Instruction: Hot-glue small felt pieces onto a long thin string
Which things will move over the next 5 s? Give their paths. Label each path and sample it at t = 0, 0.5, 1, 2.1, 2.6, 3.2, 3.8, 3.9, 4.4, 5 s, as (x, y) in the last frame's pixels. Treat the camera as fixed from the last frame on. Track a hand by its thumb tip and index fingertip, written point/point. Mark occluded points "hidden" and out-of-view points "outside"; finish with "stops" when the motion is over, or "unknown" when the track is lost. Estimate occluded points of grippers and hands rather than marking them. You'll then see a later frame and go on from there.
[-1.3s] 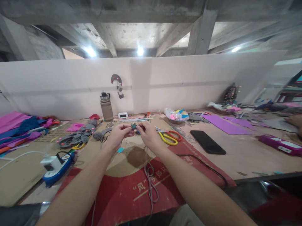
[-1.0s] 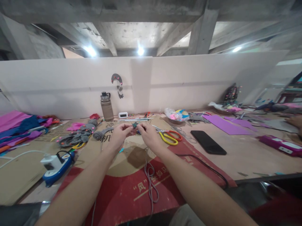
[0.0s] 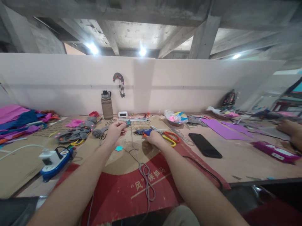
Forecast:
small teal and gray felt star: (128, 124) (126, 124) (123, 122) (124, 123) (122, 122) (127, 123) (132, 127) stops
blue hot glue gun: (146, 132) (145, 116) (139, 120) (138, 120) (142, 117) (139, 133) stops
left hand: (128, 124)/(126, 125) (125, 124)/(123, 125) (123, 123)/(121, 125) (124, 123)/(121, 125) (121, 122)/(119, 124) (126, 124)/(125, 125) (131, 127)/(130, 127) stops
right hand: (146, 138)/(146, 138) (143, 125)/(141, 119) (138, 128)/(138, 123) (138, 129)/(137, 122) (141, 125)/(140, 120) (141, 127)/(144, 127) (139, 128)/(139, 128) (139, 127)/(139, 128) (140, 125)/(139, 131) (139, 127)/(139, 128)

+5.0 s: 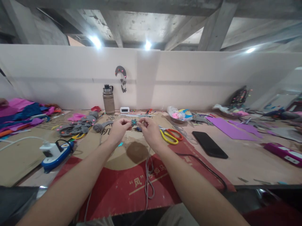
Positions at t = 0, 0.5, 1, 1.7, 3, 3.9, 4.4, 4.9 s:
small teal and gray felt star: (134, 122) (136, 120) (138, 122) (134, 123) (136, 125) (137, 128) (134, 122) (135, 121)
left hand: (133, 123)/(132, 123) (134, 123)/(132, 123) (138, 127)/(136, 125) (135, 123)/(134, 122) (136, 125)/(134, 124) (137, 128)/(135, 128) (134, 123)/(129, 125) (135, 123)/(131, 124)

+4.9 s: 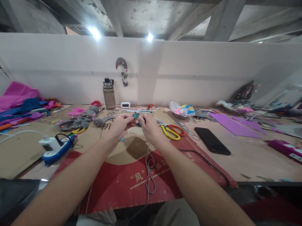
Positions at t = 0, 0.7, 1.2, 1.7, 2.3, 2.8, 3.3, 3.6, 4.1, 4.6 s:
left hand: (135, 117)/(132, 119) (136, 118)/(134, 116) (135, 116)/(136, 117) (136, 117)/(135, 117) (136, 116)/(132, 116) (137, 117)/(134, 117) (139, 120)/(137, 118) (137, 119)/(135, 118) (136, 118)/(133, 117) (139, 120)/(138, 120)

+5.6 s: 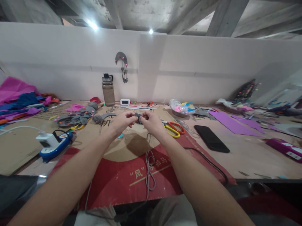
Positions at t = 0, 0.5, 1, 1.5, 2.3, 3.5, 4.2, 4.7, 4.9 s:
small teal and gray felt star: (138, 116) (135, 115) (136, 114) (137, 115) (135, 115) (91, 95) (118, 102) stops
long gray string: (149, 163) (150, 164) (149, 164) (149, 164) (149, 164) (151, 155) (150, 150) stops
blue hot glue gun: (140, 122) (140, 122) (140, 122) (140, 122) (140, 122) (140, 122) (146, 121) (150, 103) (143, 103)
left hand: (139, 118)/(138, 119) (136, 113)/(132, 114) (138, 115)/(135, 113) (140, 118)/(138, 116) (136, 113)/(135, 114) (92, 96)/(89, 98) (116, 102)/(115, 102) stops
right hand: (141, 118)/(141, 119) (140, 116)/(141, 113) (140, 114)/(141, 117) (141, 116)/(141, 117) (138, 117)/(139, 120) (143, 111)/(143, 114) (147, 127)/(148, 127) (148, 113)/(149, 110) (141, 113)/(143, 109)

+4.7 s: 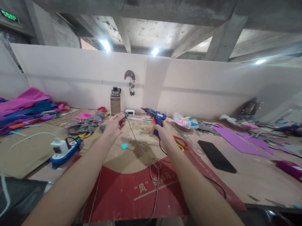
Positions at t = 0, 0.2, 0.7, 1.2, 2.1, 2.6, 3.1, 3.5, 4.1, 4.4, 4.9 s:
small teal and gray felt star: (126, 115) (127, 115) (128, 115) (129, 115) (129, 115) (130, 115) (130, 115) (128, 115) (129, 115) (134, 118) (139, 121)
blue hot glue gun: (157, 117) (151, 117) (148, 119) (147, 120) (146, 120) (147, 120) (147, 120) (148, 120) (150, 134) hidden hidden
left hand: (125, 115)/(123, 115) (126, 115)/(124, 115) (126, 115)/(125, 115) (128, 116)/(128, 115) (128, 116)/(127, 115) (128, 116)/(128, 116) (129, 116)/(128, 116) (127, 115)/(125, 115) (128, 116)/(126, 115) (134, 120)/(132, 119) (138, 122)/(136, 122)
right hand: (154, 126)/(154, 122) (148, 126)/(149, 121) (146, 127)/(144, 123) (145, 128)/(145, 123) (145, 128)/(145, 124) (144, 129)/(144, 123) (145, 129)/(144, 123) (145, 128)/(145, 124) (151, 134)/(156, 135) (138, 126)/(144, 120) (141, 125)/(141, 125)

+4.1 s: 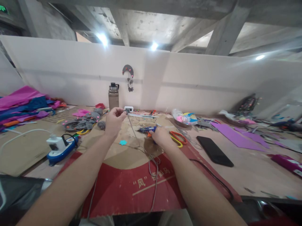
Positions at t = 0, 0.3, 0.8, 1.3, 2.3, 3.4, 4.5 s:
small teal and gray felt star: (127, 111) (133, 114) (137, 117) (139, 117) (139, 120) (141, 128) (142, 124)
left hand: (126, 112)/(124, 111) (132, 116)/(130, 114) (136, 118)/(134, 118) (139, 118)/(136, 117) (138, 121)/(138, 121) (142, 129)/(141, 129) (144, 124)/(142, 123)
right hand: (149, 130)/(155, 131) (137, 122)/(143, 116) (139, 121)/(139, 121) (143, 118)/(142, 122) (142, 119)/(143, 123) (143, 126)/(142, 128) (144, 125)/(143, 123)

